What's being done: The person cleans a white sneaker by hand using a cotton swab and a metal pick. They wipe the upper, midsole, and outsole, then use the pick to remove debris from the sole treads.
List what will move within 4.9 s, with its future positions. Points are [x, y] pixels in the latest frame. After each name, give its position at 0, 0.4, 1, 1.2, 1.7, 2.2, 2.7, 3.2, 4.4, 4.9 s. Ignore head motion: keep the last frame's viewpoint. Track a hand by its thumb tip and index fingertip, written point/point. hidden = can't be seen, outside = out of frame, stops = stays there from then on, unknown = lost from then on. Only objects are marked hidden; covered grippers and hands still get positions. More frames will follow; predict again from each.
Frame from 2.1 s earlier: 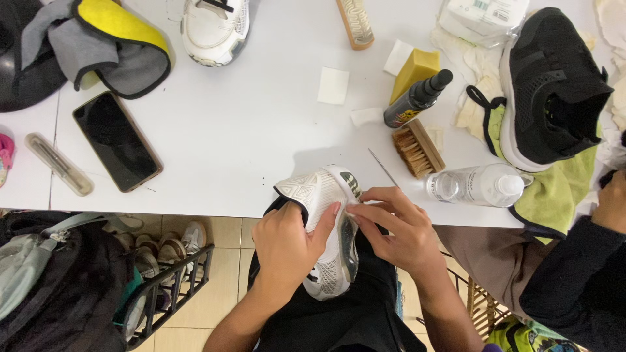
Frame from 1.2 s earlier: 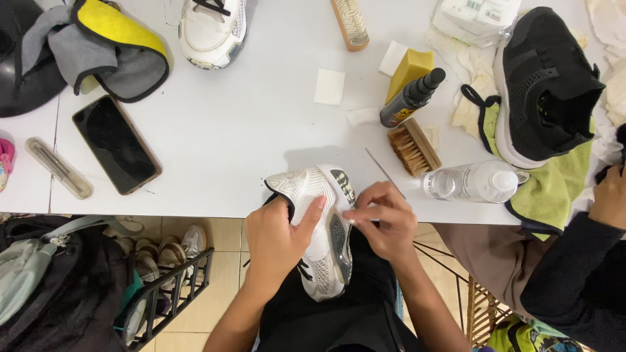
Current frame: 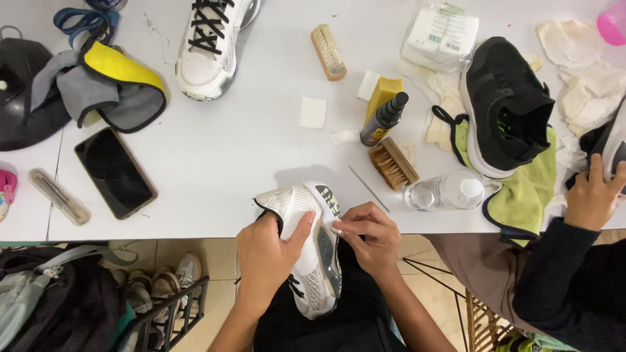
small folded white cotton pad: [335, 228] [335, 229] [336, 236] [337, 237] [337, 237] [336, 235] [336, 231] [336, 218] [331, 216] [331, 230]
right hand: [337, 225]/[336, 224] [335, 227]/[335, 224] [335, 233]/[335, 233] [336, 236]/[336, 234] [336, 235]/[337, 235] [336, 234]/[337, 233] [334, 229]/[335, 228] [335, 217]/[337, 213] [333, 215]/[330, 210] [332, 228]/[329, 225]

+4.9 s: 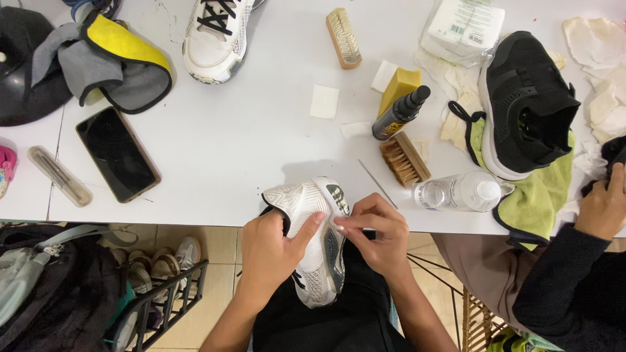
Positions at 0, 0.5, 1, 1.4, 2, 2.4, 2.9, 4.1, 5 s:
white sneaker with black laces: [311, 238] [310, 240] [308, 227] [302, 222] [308, 222] [307, 222] [304, 207] stops
small folded white cotton pad: [338, 225] [343, 242] [330, 201] [366, 197] [354, 194] [347, 192] [360, 207] [341, 219] [368, 234]
left hand: [321, 216]/[281, 243] [327, 236]/[276, 245] [323, 212]/[289, 208] [308, 199]/[283, 193] [313, 193]/[287, 187] [315, 197]/[287, 186] [308, 184]/[275, 172] [308, 197]/[271, 173] [306, 179]/[274, 172]
right hand: [339, 224]/[337, 220] [340, 241]/[341, 236] [327, 202]/[328, 196] [366, 198]/[364, 193] [352, 196]/[351, 189] [348, 196]/[346, 188] [358, 208]/[356, 200] [347, 222]/[345, 229] [372, 234]/[371, 237]

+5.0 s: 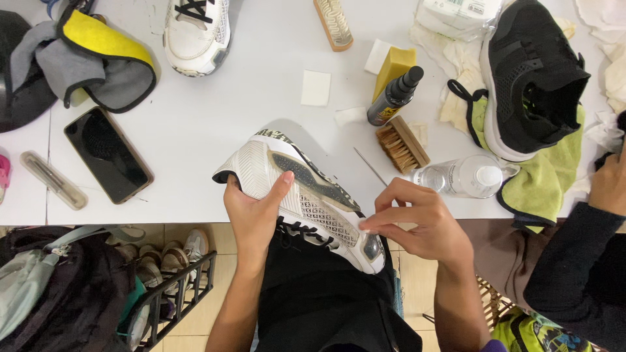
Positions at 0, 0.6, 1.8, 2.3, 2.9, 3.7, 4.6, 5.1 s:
small folded white cotton pad: [363, 227] [357, 242] [384, 268] [381, 265] [381, 266] [376, 268] [382, 267] [384, 254]
left hand: [297, 173]/[265, 167] [273, 171]/[258, 171] [379, 284]/[363, 217] [379, 280]/[364, 218] [381, 286]/[370, 216] [384, 276]/[373, 215] [389, 278]/[371, 217] [386, 281]/[371, 215]
right hand: [367, 227]/[366, 230] [365, 238]/[362, 245] [389, 267]/[387, 272] [382, 266]/[379, 271] [384, 262]/[381, 269] [381, 259]/[377, 268] [383, 259]/[381, 267] [384, 250]/[384, 250]

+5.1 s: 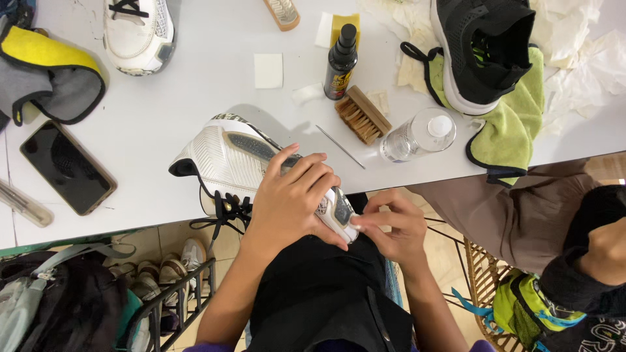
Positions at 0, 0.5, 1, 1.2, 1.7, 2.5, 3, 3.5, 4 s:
small folded white cotton pad: [355, 225] [357, 224] [347, 234] [357, 240] [356, 225] [352, 246] [362, 212] [369, 197] [373, 208]
left hand: [357, 250]/[334, 186] [355, 252]/[336, 185] [357, 249]/[335, 187] [354, 250]/[336, 186] [356, 249]/[335, 188] [357, 238]/[334, 190] [358, 267]/[357, 178] [363, 205]/[357, 199] [371, 220]/[364, 204]
right hand: [355, 221]/[354, 220] [355, 223]/[354, 220] [347, 231]/[345, 234] [358, 238]/[357, 242] [356, 225]/[354, 222] [353, 242]/[353, 246] [368, 212]/[368, 212] [371, 198]/[373, 195] [376, 211]/[382, 202]

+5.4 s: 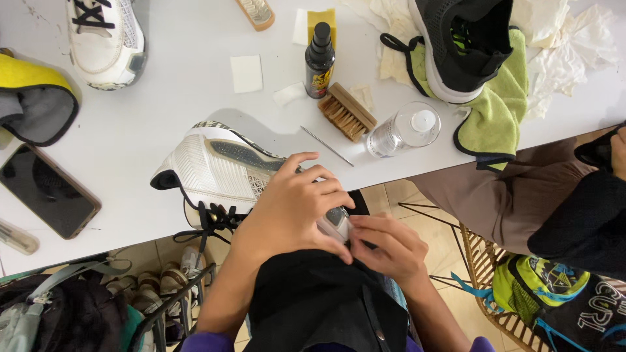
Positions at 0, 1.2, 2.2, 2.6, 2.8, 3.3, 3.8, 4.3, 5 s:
small folded white cotton pad: [347, 226] [348, 223] [348, 229] [348, 226] [344, 220] [346, 220] [350, 231] [338, 229] [349, 239]
left hand: [352, 267]/[345, 208] [347, 249]/[339, 203] [355, 243]/[332, 204] [356, 244]/[334, 204] [355, 243]/[335, 205] [355, 246]/[336, 204] [354, 243]/[335, 203] [352, 231]/[336, 200] [351, 240]/[336, 201]
right hand: [348, 227]/[352, 231] [350, 221]/[348, 226] [351, 226]/[351, 228] [351, 220]/[345, 224] [349, 214]/[340, 218] [348, 216]/[340, 219] [348, 225]/[344, 231] [340, 219]/[336, 227] [348, 235]/[347, 242]

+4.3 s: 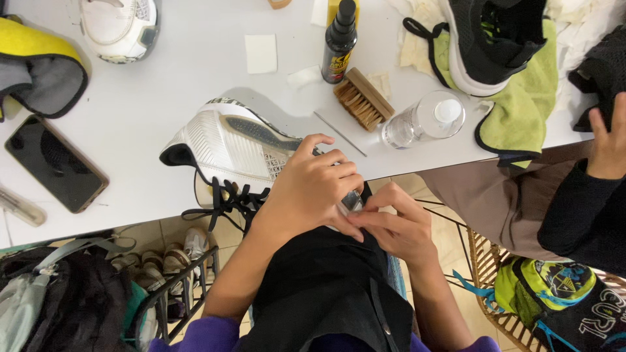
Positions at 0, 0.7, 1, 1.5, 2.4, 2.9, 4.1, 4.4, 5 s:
white sneaker with black laces: [258, 161] [257, 165] [255, 168] [254, 184] [260, 173] [259, 170] [283, 204] [285, 198] [284, 197]
small folded white cotton pad: [350, 219] [361, 230] [356, 214] [336, 224] [312, 199] [327, 219] [310, 187] [306, 160] [314, 188]
left hand: [363, 223]/[349, 190] [361, 231]/[349, 190] [366, 237]/[348, 193] [266, 200]/[205, 204] [244, 164]/[221, 164] [253, 171]/[224, 166] [276, 187]/[247, 201] [278, 191]/[248, 200] [278, 192]/[243, 200]
right hand: [353, 209]/[348, 217] [360, 226]/[358, 233] [356, 208]/[356, 210] [336, 216]/[331, 221] [322, 195]/[315, 201] [332, 215]/[329, 222] [312, 178]/[308, 178] [308, 155]/[304, 157] [314, 185]/[312, 187]

